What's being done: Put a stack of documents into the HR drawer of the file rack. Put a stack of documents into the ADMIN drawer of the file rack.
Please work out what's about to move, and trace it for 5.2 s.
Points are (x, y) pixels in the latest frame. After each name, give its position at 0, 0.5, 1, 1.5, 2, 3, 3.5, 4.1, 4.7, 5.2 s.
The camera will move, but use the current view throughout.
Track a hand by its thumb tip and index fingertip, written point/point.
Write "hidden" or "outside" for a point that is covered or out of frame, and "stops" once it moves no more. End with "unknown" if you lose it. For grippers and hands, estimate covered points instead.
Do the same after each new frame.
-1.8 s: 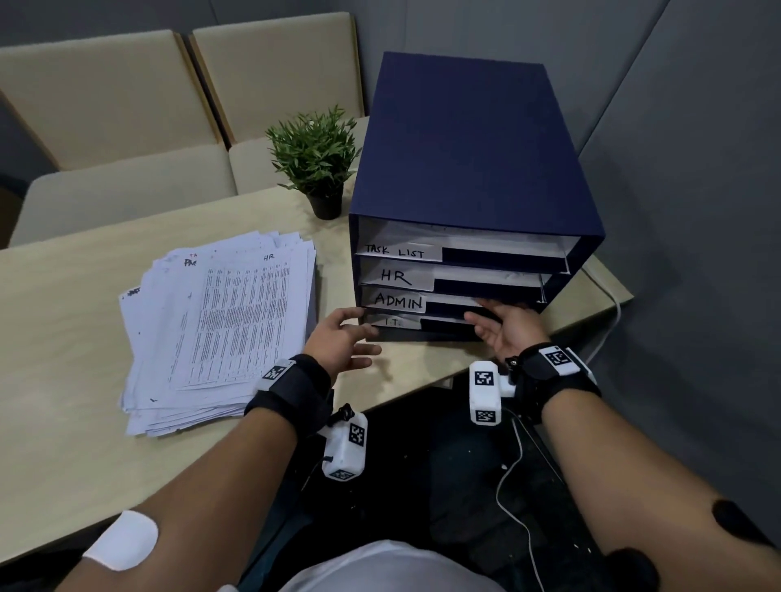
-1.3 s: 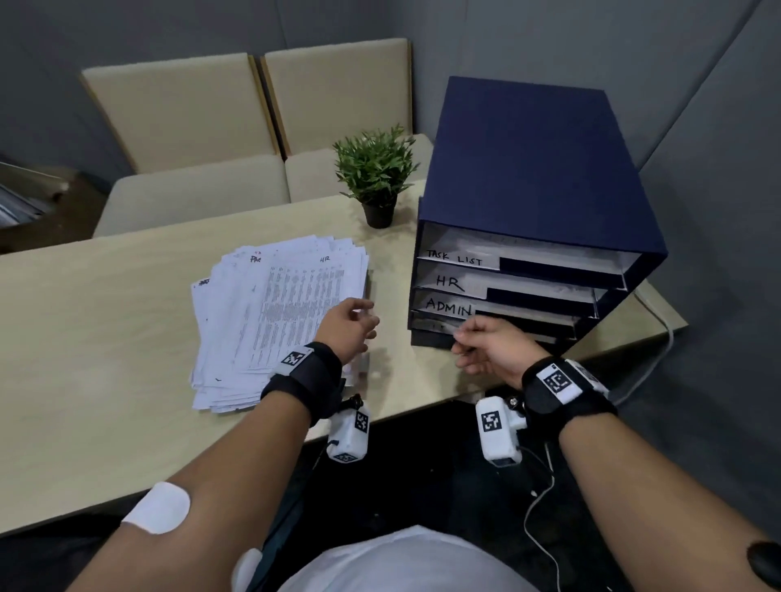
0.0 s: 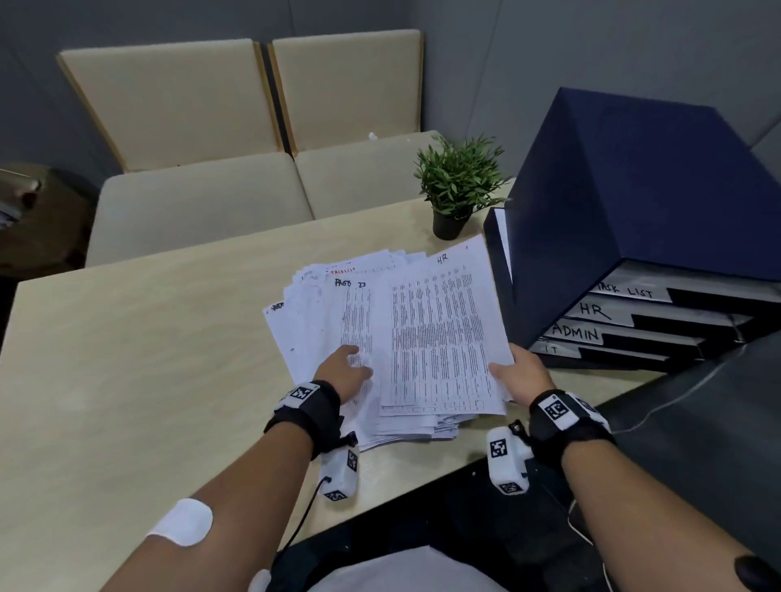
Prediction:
stack of printed sheets marked HR: (442, 332) (449, 349) (473, 378) (612, 430) (666, 388) (681, 312) hidden hidden hidden hidden
stack of printed sheets marked ADMIN: (349, 321) (349, 321) (349, 321) (349, 321) (349, 321) (349, 321) (349, 321) (349, 321) (397, 357) (403, 360)
left hand: (369, 366)/(356, 345) (400, 333)/(387, 311) (427, 343)/(422, 319) (552, 378)/(553, 367) (601, 359)/(583, 345) (604, 330)/(588, 324) (545, 357)/(536, 344) (372, 358)/(367, 343) (367, 392)/(355, 361) (342, 354)/(329, 333)
right hand: (491, 367)/(484, 354) (502, 366)/(494, 358) (521, 387)/(513, 365) (658, 404)/(639, 387) (713, 388)/(690, 374) (724, 317)/(728, 318) (669, 332)/(687, 340) (467, 362)/(473, 366) (432, 371)/(448, 356) (455, 378)/(443, 364)

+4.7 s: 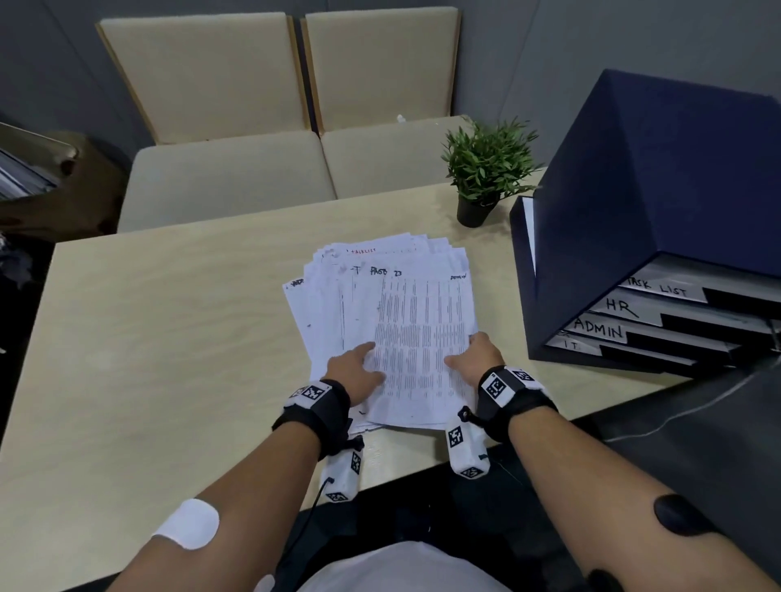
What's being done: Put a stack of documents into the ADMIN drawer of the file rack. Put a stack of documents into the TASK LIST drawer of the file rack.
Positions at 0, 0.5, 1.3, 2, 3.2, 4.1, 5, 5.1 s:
stack of printed sheets marked ADMIN: (412, 342) (418, 345) (454, 373) (613, 442) (636, 356) hidden hidden hidden
stack of sheets marked TASK LIST in black: hidden hidden (370, 325) (370, 325) (370, 325) (370, 325) (396, 338) (393, 339)
left hand: (381, 372)/(371, 341) (359, 332)/(347, 311) (402, 357)/(406, 340) (573, 402)/(575, 387) (591, 359)/(589, 334) (531, 358)/(523, 342) (368, 369)/(352, 340) (365, 368)/(351, 341)
right hand: (448, 357)/(464, 344) (471, 365)/(460, 351) (511, 377)/(504, 357) (688, 418)/(676, 403) (713, 385)/(697, 379) (650, 348)/(665, 353) (447, 359)/(466, 354) (446, 363)/(459, 363)

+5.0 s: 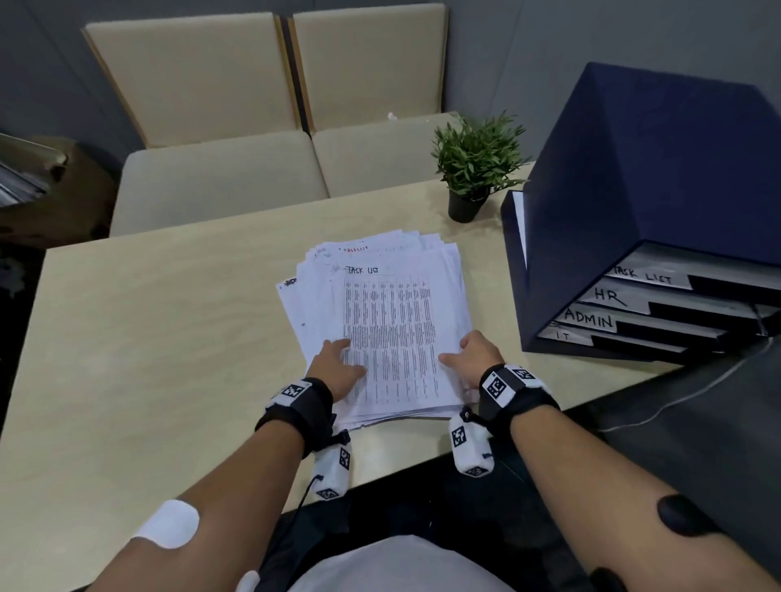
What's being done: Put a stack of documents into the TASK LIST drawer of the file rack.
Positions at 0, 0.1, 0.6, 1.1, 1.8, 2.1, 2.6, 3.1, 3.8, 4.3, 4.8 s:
stack of sheets marked TASK LIST in black: (390, 334) (388, 336) (416, 336) (423, 348) (514, 351) (593, 388) (646, 342) (655, 307) (652, 253) hidden hidden
left hand: (363, 365)/(346, 338) (360, 365)/(345, 338) (350, 319)/(321, 302) (362, 305)/(359, 299) (477, 301)/(485, 277) (573, 331)/(572, 309) (637, 326)/(634, 302) (642, 336)/(635, 294) (642, 297)/(619, 275) (597, 310)/(588, 289) (421, 313)/(422, 302)
right hand: (441, 353)/(460, 348) (440, 357)/(453, 356) (483, 372)/(469, 364) (490, 377)/(483, 369) (604, 342)/(592, 325) (713, 360)/(692, 344) outside outside outside (741, 293)/(757, 302) (506, 313)/(514, 315)

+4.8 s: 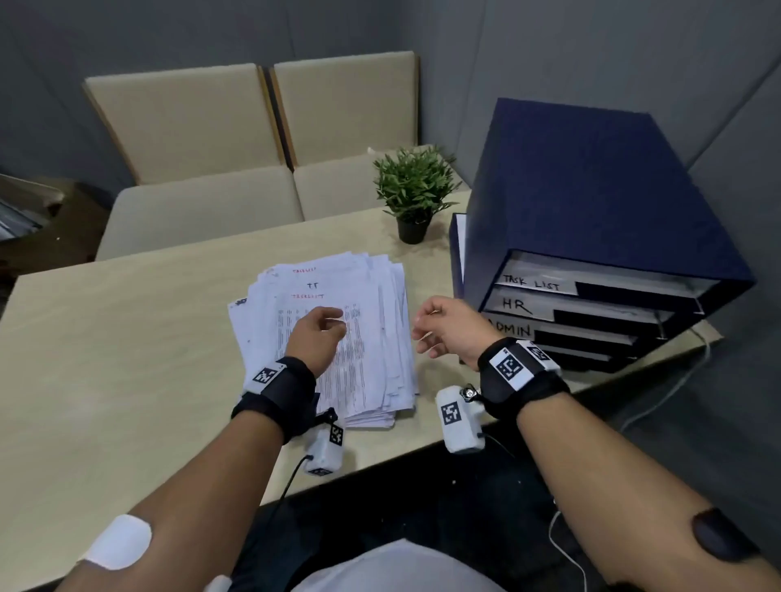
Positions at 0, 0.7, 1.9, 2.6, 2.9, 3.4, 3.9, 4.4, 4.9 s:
stack of sheets marked TASKLIST in red: (330, 354) (325, 362) (443, 355) (594, 399) (608, 364) (606, 327) (612, 303) (594, 276) hidden
left hand: (341, 325)/(343, 314) (297, 377)/(293, 353) (386, 309)/(397, 301) (518, 347)/(526, 341) (516, 315)/(522, 319) (515, 301)/(511, 288) (518, 299)/(510, 279) (498, 313)/(487, 292) (393, 328)/(392, 318)
right hand: (414, 321)/(418, 323) (372, 366)/(389, 355) (511, 338)/(500, 330) (662, 362)/(651, 347) (670, 349)/(659, 335) (661, 356)/(640, 341) (661, 333)/(660, 327) (651, 277)/(644, 276) (484, 325)/(490, 329)

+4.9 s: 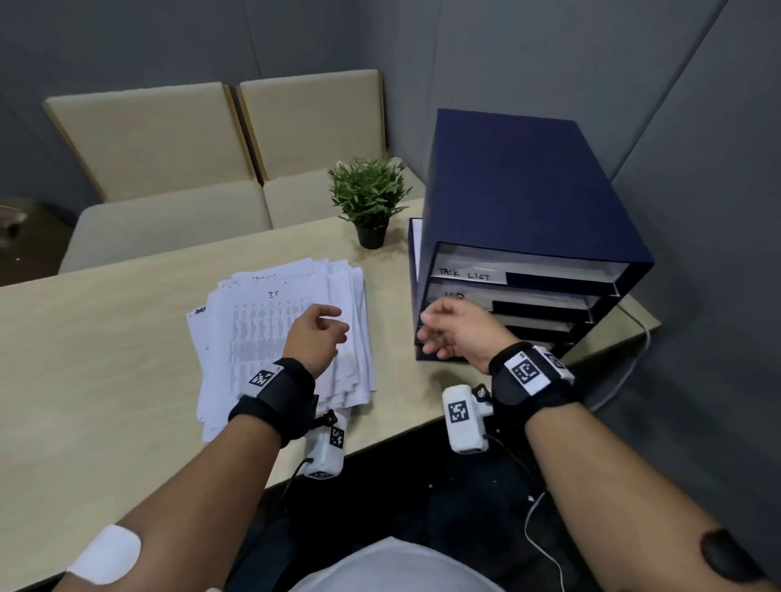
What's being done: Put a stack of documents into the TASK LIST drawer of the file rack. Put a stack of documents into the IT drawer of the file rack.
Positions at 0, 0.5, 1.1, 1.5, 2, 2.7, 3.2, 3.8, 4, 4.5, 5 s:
stack of printed sheets marked IT: (266, 345) (266, 345) (284, 342) (286, 336) (346, 387) (475, 435) (487, 403) (480, 366) (484, 359) hidden hidden
left hand: (341, 324)/(340, 314) (245, 361)/(243, 345) (235, 367)/(231, 349) (227, 337)/(221, 318) (290, 361)/(294, 353) (426, 396)/(424, 388) (431, 391)/(433, 377) (430, 361)/(431, 352) (438, 351)/(434, 349) (412, 362)/(409, 352) (406, 362)/(407, 353)
right hand: (423, 316)/(428, 319) (322, 352)/(328, 352) (331, 363)/(334, 361) (341, 369)/(332, 358) (390, 381)/(385, 366) (540, 439)/(535, 438) (548, 396)/(544, 393) (527, 386)/(520, 382) (531, 373)/(524, 368) (519, 346)/(515, 347) (506, 368)/(504, 367)

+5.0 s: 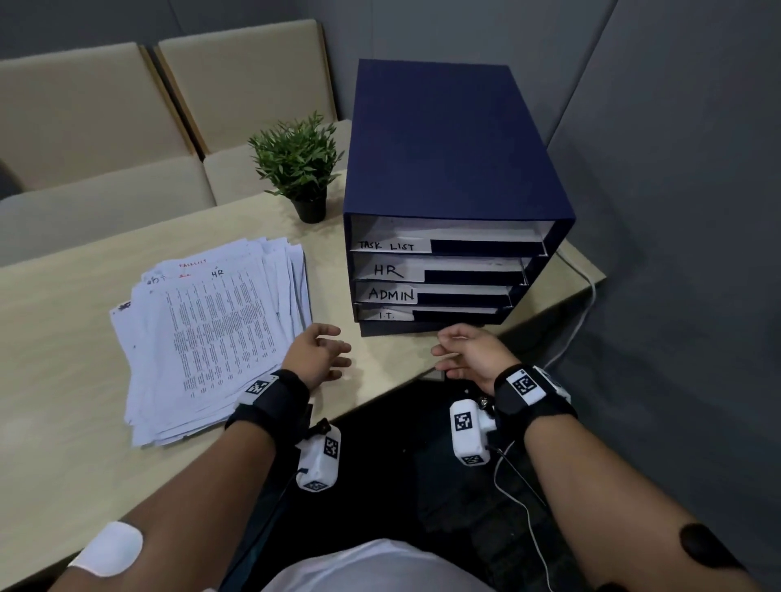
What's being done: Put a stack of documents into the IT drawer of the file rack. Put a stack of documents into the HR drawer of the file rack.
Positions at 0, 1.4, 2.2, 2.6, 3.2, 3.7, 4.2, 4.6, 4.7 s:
stack of mixed sheets marked HR: (220, 332) (248, 340) (292, 333) (272, 348) (271, 352) (268, 307) (233, 250) (241, 285) (247, 281)
left hand: (337, 342)/(339, 333) (167, 373)/(161, 349) (155, 371)/(154, 362) (163, 370)/(152, 360) (165, 350)/(156, 349) (139, 289)/(156, 294) (130, 274)/(123, 254) (132, 278)/(133, 269) (136, 270)/(129, 259)
right hand: (441, 338)/(438, 337) (278, 356)/(279, 353) (335, 355)/(322, 348) (307, 372)/(295, 370) (293, 373)/(286, 362) (294, 345)/(291, 326) (255, 276)/(252, 254) (266, 284)/(267, 264) (275, 276)/(273, 256)

